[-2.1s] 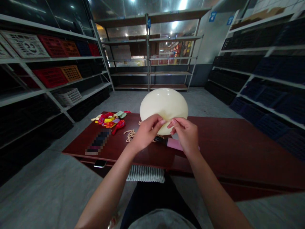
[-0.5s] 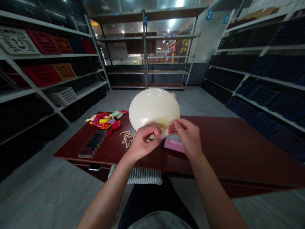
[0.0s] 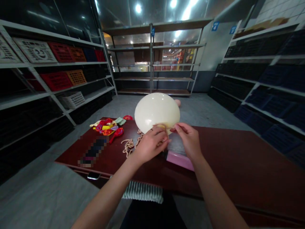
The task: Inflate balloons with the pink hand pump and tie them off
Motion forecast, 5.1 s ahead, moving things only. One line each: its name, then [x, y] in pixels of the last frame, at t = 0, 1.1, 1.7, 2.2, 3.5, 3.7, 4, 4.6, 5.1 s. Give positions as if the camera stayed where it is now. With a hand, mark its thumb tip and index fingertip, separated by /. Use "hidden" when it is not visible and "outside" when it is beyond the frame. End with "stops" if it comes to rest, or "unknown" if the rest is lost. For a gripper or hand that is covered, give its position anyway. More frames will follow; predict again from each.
cream white balloon: [157, 113] [154, 63] [172, 111] stops
pink hand pump: [177, 159] [177, 159] [177, 159] [175, 156] [165, 146] [165, 147] [166, 145] [163, 152] [162, 157]
pale yellow balloon: hidden hidden hidden hidden [152, 140] [151, 140] [155, 135] [141, 132] [128, 131]
left hand: [170, 140]/[167, 141] [169, 88]/[167, 87] [123, 128]/[123, 126] [113, 124]/[116, 121] [153, 139]/[155, 138] [151, 137]/[152, 134] [152, 138]/[154, 142] [143, 130]/[144, 133] [131, 130]/[130, 127]
right hand: [175, 125]/[174, 125] [190, 117]/[184, 118] [172, 144]/[170, 141] [172, 161]/[171, 151] [163, 135]/[157, 139] [163, 136]/[156, 139] [166, 134]/[158, 135] [161, 139]/[152, 142] [156, 145]/[150, 156]

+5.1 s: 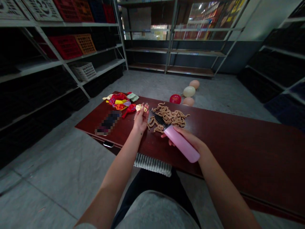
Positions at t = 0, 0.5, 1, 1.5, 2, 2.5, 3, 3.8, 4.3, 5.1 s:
pink hand pump: [178, 140] [176, 141] [177, 139] [176, 139] [176, 139] [168, 141] [175, 137] [190, 129] [188, 130] [178, 127]
pale yellow balloon: [141, 108] [143, 108] [151, 109] [151, 111] [151, 111] [143, 112] [129, 107] [127, 101] [145, 110] [102, 105]
left hand: [144, 108]/[143, 104] [149, 107]/[149, 108] [156, 109]/[157, 107] [157, 111]/[160, 112] [158, 110]/[164, 112] [155, 101]/[161, 106] [147, 107]/[145, 109] [143, 95]/[146, 105] [163, 106]/[166, 117] [124, 98]/[126, 107]
right hand: [172, 126]/[164, 136] [172, 127]/[163, 136] [173, 124]/[163, 134] [172, 126]/[163, 133] [172, 125]/[164, 133] [162, 145]/[161, 132] [179, 144]/[180, 134] [193, 135]/[198, 130] [192, 136]/[197, 130] [183, 132]/[188, 128]

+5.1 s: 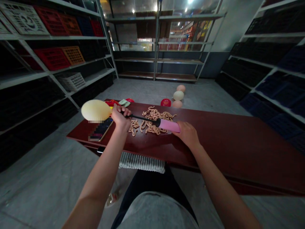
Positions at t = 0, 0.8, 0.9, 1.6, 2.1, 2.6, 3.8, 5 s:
pink hand pump: [166, 125] [175, 120] [174, 121] [162, 125] [169, 121] [173, 119] [166, 122] [162, 126]
pale yellow balloon: [96, 111] [139, 99] [137, 103] [107, 109] [103, 98] [142, 92] [89, 93] [118, 114]
left hand: [117, 103]/[118, 111] [157, 95]/[161, 108] [157, 97]/[160, 110] [128, 105]/[127, 111] [123, 88]/[126, 101] [160, 91]/[162, 104] [118, 88]/[120, 101] [138, 110]/[138, 116]

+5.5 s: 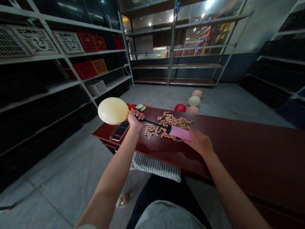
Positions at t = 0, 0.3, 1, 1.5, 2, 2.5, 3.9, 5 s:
pink hand pump: [177, 132] [187, 127] [188, 126] [179, 131] [185, 127] [194, 124] [185, 128] [180, 129]
pale yellow balloon: [113, 111] [121, 101] [150, 104] [128, 112] [115, 92] [156, 86] [117, 90] [136, 106]
left hand: [136, 109]/[133, 115] [143, 93]/[146, 106] [171, 103]/[172, 113] [148, 110]/[147, 117] [141, 91]/[143, 103] [179, 89]/[179, 102] [143, 90]/[144, 101] [157, 109]/[155, 114]
right hand: [182, 137]/[186, 131] [188, 134]/[192, 130] [188, 133]/[193, 129] [184, 136]/[188, 130] [186, 135]/[190, 130] [192, 131]/[197, 129] [186, 136]/[190, 131] [183, 136]/[188, 133]

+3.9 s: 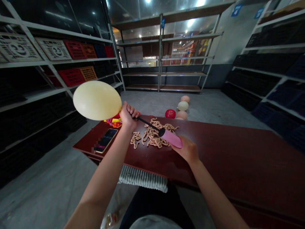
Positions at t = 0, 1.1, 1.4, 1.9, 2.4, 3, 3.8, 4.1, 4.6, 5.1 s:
pink hand pump: [169, 136] [166, 137] [163, 139] [170, 134] [179, 130] [166, 136] [174, 132] [178, 130] [170, 134] [164, 138]
pale yellow balloon: [97, 101] [121, 115] [102, 117] [102, 102] [148, 93] [120, 110] [107, 102] [137, 97] [122, 111] [88, 119]
left hand: [126, 100]/[127, 111] [142, 117]/[140, 123] [128, 117]/[125, 123] [130, 101]/[131, 111] [167, 100]/[167, 113] [145, 114]/[142, 121] [136, 98]/[138, 109] [161, 102]/[162, 113] [148, 114]/[147, 121] [120, 116]/[118, 122]
right hand: [172, 143]/[176, 138] [169, 144]/[174, 139] [169, 145]/[173, 141] [173, 142]/[177, 137] [177, 137]/[183, 135] [171, 143]/[176, 138] [176, 138]/[182, 134] [177, 137]/[184, 134] [172, 140]/[179, 136] [170, 144]/[175, 136]

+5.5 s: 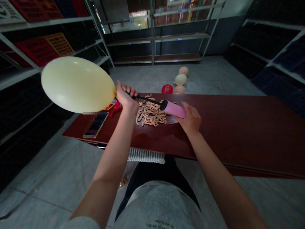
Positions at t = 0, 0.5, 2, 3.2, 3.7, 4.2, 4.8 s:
pink hand pump: [172, 108] [173, 108] [174, 109] [164, 114] [176, 108] [165, 112] [161, 115]
pale yellow balloon: [79, 85] [117, 90] [117, 75] [47, 92] [118, 70] [99, 93] [42, 95]
left hand: [117, 77]/[124, 90] [150, 87]/[153, 97] [151, 80]/[155, 93] [104, 86]/[110, 99] [154, 78]/[157, 92] [134, 91]/[135, 101] [100, 87]/[104, 101]
right hand: [176, 114]/[181, 103] [175, 113]/[181, 106] [174, 114]/[181, 111] [169, 120]/[175, 114] [174, 114]/[182, 112] [169, 117]/[176, 113] [167, 121]/[172, 114]

